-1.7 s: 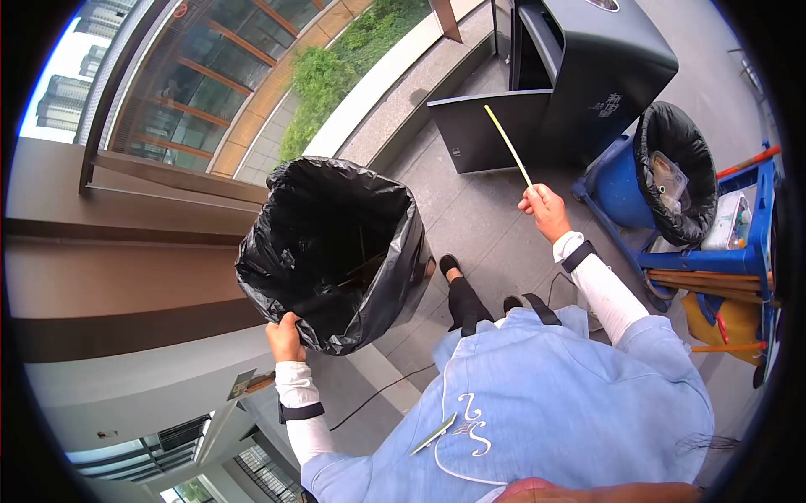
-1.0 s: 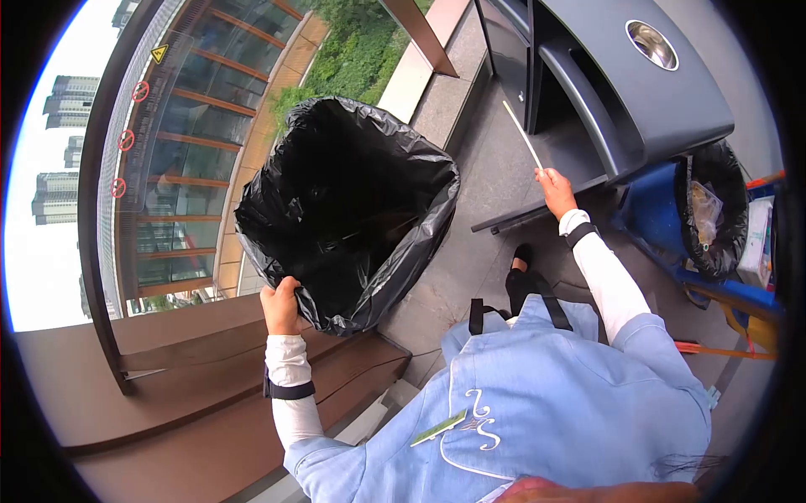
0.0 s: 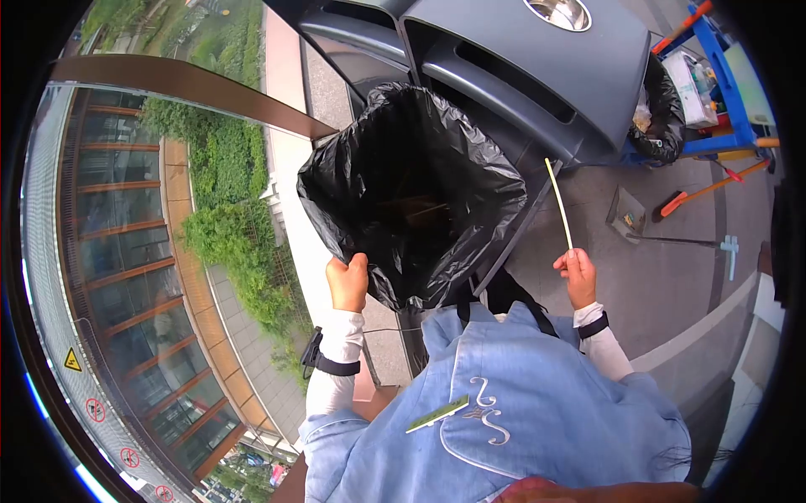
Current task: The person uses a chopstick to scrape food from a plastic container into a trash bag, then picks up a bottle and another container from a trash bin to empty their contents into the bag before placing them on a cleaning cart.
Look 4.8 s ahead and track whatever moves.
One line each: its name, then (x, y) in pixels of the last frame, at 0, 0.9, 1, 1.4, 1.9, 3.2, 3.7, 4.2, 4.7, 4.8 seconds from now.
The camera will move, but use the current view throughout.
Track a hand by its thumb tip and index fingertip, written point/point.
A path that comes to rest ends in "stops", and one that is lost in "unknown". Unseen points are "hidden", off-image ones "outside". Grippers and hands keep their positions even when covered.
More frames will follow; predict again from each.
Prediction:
wooden chopstick: (562, 206) (616, 234) (616, 234) (615, 236) (606, 238) (613, 255) (595, 243) (685, 147) (645, 39) (642, 37)
inner bin with loose, crinkled black liner: (411, 197) (453, 151) (453, 150) (474, 149) (473, 154) (449, 114) (463, 118) stops
dark gray trash cabinet door: (516, 229) (516, 229) (516, 229) (516, 229) (516, 229) (516, 229) (516, 229) (506, 209) (478, 177) (469, 158)
left hand: (362, 254)/(363, 271) (437, 183)/(436, 195) (444, 184)/(442, 197) (476, 183)/(479, 200) (469, 187)/(469, 188) (486, 113)/(480, 113) (515, 209)/(491, 176) (498, 234)/(483, 189) (449, 188)/(452, 165) (439, 157)/(441, 132)
right hand: (572, 251)/(563, 260) (616, 277)/(605, 285) (616, 277)/(606, 286) (617, 277)/(608, 286) (609, 277)/(601, 286) (610, 290)/(601, 297) (596, 279)/(586, 286) (670, 197)/(658, 198) (626, 89)/(621, 87) (625, 87)/(624, 85)

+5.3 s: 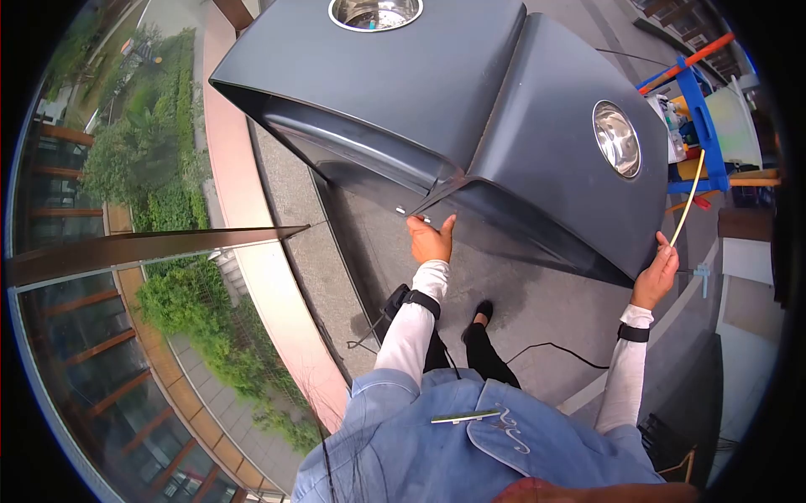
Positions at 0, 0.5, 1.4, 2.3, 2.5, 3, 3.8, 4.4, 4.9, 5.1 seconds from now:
wooden chopstick: (691, 199) (686, 193) (681, 177) (684, 176) (686, 176) (686, 176) (689, 173) (685, 154) stops
inner bin with taut black liner: hidden hidden hidden (350, 170) (350, 170) (358, 158) (366, 181) (376, 209) (402, 271) (423, 290)
dark gray trash cabinet door: (516, 239) (517, 244) (522, 208) stops
dark gray trash cabinet door: (359, 182) (359, 182) (334, 184) (298, 215) (319, 250) stops
left hand: (449, 219)/(423, 220) (449, 215)/(443, 211) (381, 209)/(335, 194) (340, 258)/(324, 231) (395, 199)/(371, 198) (387, 161)/(388, 168) (380, 207)/(380, 212) (393, 240)/(394, 245) (445, 316)/(442, 314) (465, 331)/(462, 329)
right hand: (669, 247)/(663, 236) (668, 243)/(661, 232) (668, 227)/(662, 219) (670, 227)/(665, 218) (672, 227)/(666, 218) (672, 227)/(667, 219) (675, 227)/(669, 218) (680, 203)/(673, 194) (675, 199)/(669, 190) (677, 196)/(669, 186)

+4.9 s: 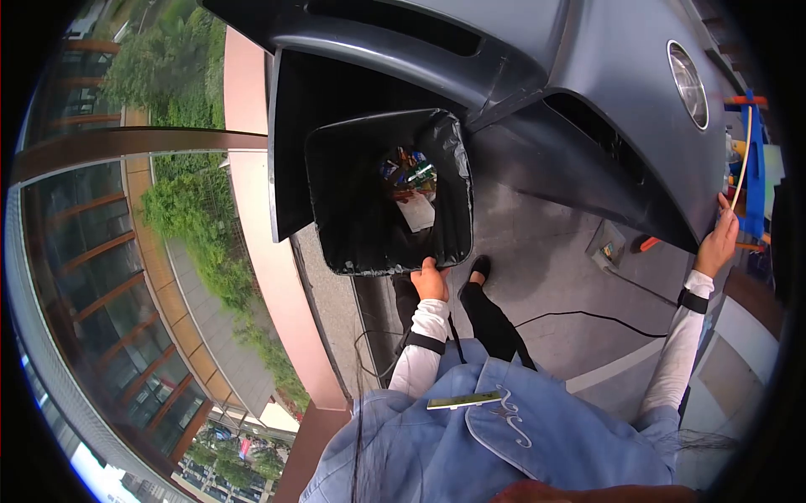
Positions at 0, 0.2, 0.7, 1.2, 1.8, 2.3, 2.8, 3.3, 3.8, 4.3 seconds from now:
wooden chopstick: (746, 160) (746, 158) (749, 154) hidden hidden hidden (739, 191) (746, 190) (687, 326) (696, 336)
inner bin with taut black liner: (390, 192) (411, 221) (420, 230) stops
clear water bottle with green label: (419, 175) (419, 175) (419, 175) (419, 175) (427, 186) (428, 196) (448, 230) (488, 323) (543, 382) (734, 365)
left hand: (429, 258)/(426, 255) (448, 282)/(445, 279) (459, 299)/(464, 306) (449, 215)/(436, 208) (451, 202)/(447, 199) (436, 239)/(432, 218) (410, 234)/(396, 237) (418, 300)/(401, 298) (444, 351)/(442, 344) (693, 345)/(691, 330)
right hand: (729, 209)/(723, 197) (731, 208)/(723, 195) (731, 201)/(724, 188) (730, 211)/(727, 195) (744, 225)/(745, 221) (744, 266)/(748, 245) (728, 205)/(725, 192) (732, 227)/(724, 213) (663, 358)/(656, 352) (680, 364)/(674, 361)

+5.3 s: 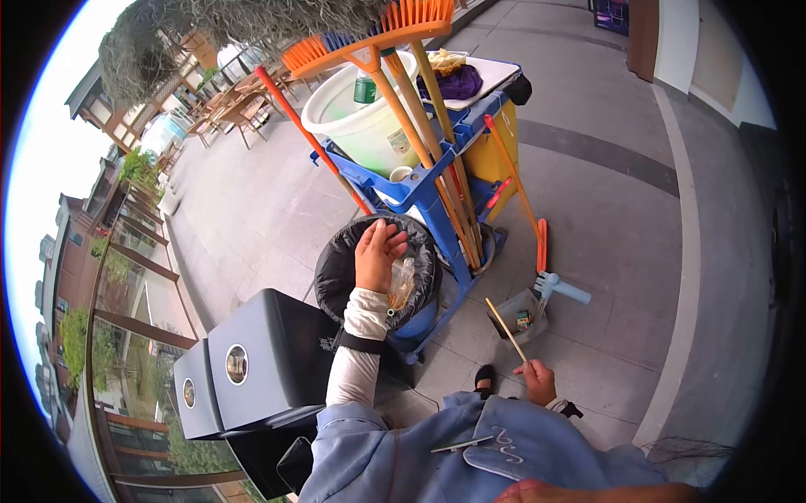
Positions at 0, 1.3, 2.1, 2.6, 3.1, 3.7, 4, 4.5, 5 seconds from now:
wooden chopstick: (508, 331) (227, 376) hidden hidden (232, 371) (235, 379) (238, 383) (308, 393) (516, 399)
clear plastic container of food scraps: hidden hidden (352, 454) (348, 454) (333, 461) (318, 472) (310, 479) (320, 483) (391, 438)
left hand: (380, 224)/(388, 222) (327, 475)/(329, 476) (358, 455)/(346, 452) (347, 464)/(348, 463) (330, 472)/(331, 474) (313, 489)/(315, 486) (313, 501)/(312, 495) outside/(330, 502) (389, 472)/(390, 463)
right hand: (527, 364)/(521, 369) (251, 400)/(253, 390) (278, 378)/(264, 375) (268, 388)/(261, 378) (255, 393)/(260, 388) (252, 397)/(253, 389) (252, 397)/(256, 392) (336, 424)/(337, 417) (529, 433)/(527, 431)

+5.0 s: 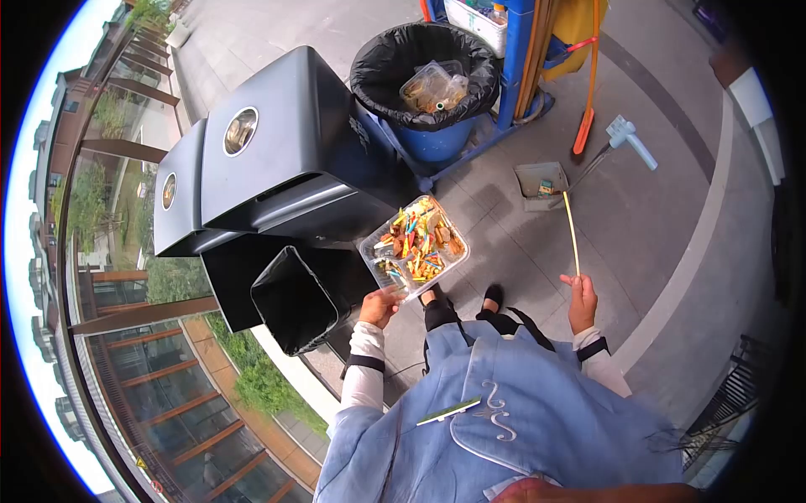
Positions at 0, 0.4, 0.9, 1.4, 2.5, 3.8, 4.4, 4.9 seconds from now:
wooden chopstick: (573, 233) (595, 227) (592, 189) (570, 161) (448, 139) (220, 143) (232, 141) hidden
clear plastic container of food scraps: (413, 248) (445, 137) (415, 65) (433, 79) (417, 75) hidden hidden hidden
left hand: (396, 296)/(397, 287) (424, 187)/(426, 182) (409, 96)/(408, 97) (419, 102)/(419, 108) (369, 267)/(372, 266) (299, 309)/(304, 308) (342, 287)/(345, 290) (363, 285)/(363, 287)
right hand: (578, 278)/(572, 278) (593, 268)/(586, 270) (588, 223)/(581, 228) (569, 190)/(563, 198) (478, 146)/(478, 149) (242, 169)/(249, 161) (245, 164)/(255, 152) (283, 136)/(263, 137)

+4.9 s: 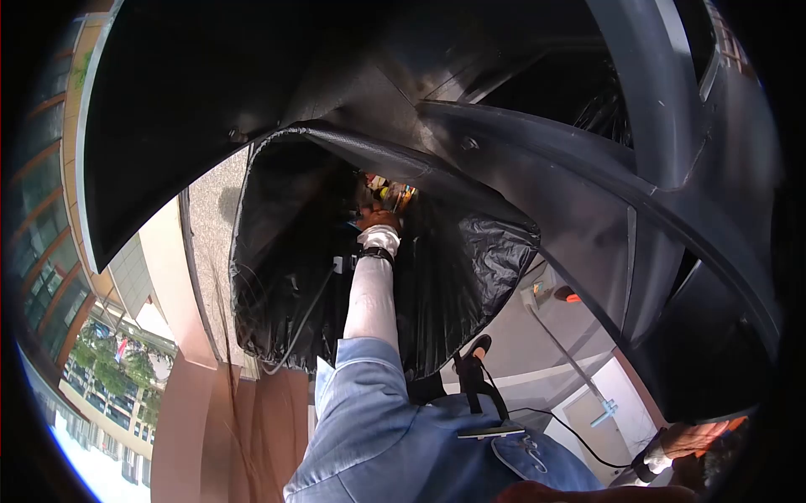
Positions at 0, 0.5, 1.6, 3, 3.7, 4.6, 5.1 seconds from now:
orange drink bottle with yellow cap: (390, 194) (390, 194) (392, 194) (353, 213) (374, 220) (396, 310) (416, 424)
left hand: (393, 222)/(384, 214) (401, 226)/(394, 224) (384, 198)/(380, 192) (348, 232)/(330, 226) (346, 241)/(341, 245) (341, 336)/(345, 335) (363, 420)/(346, 423)

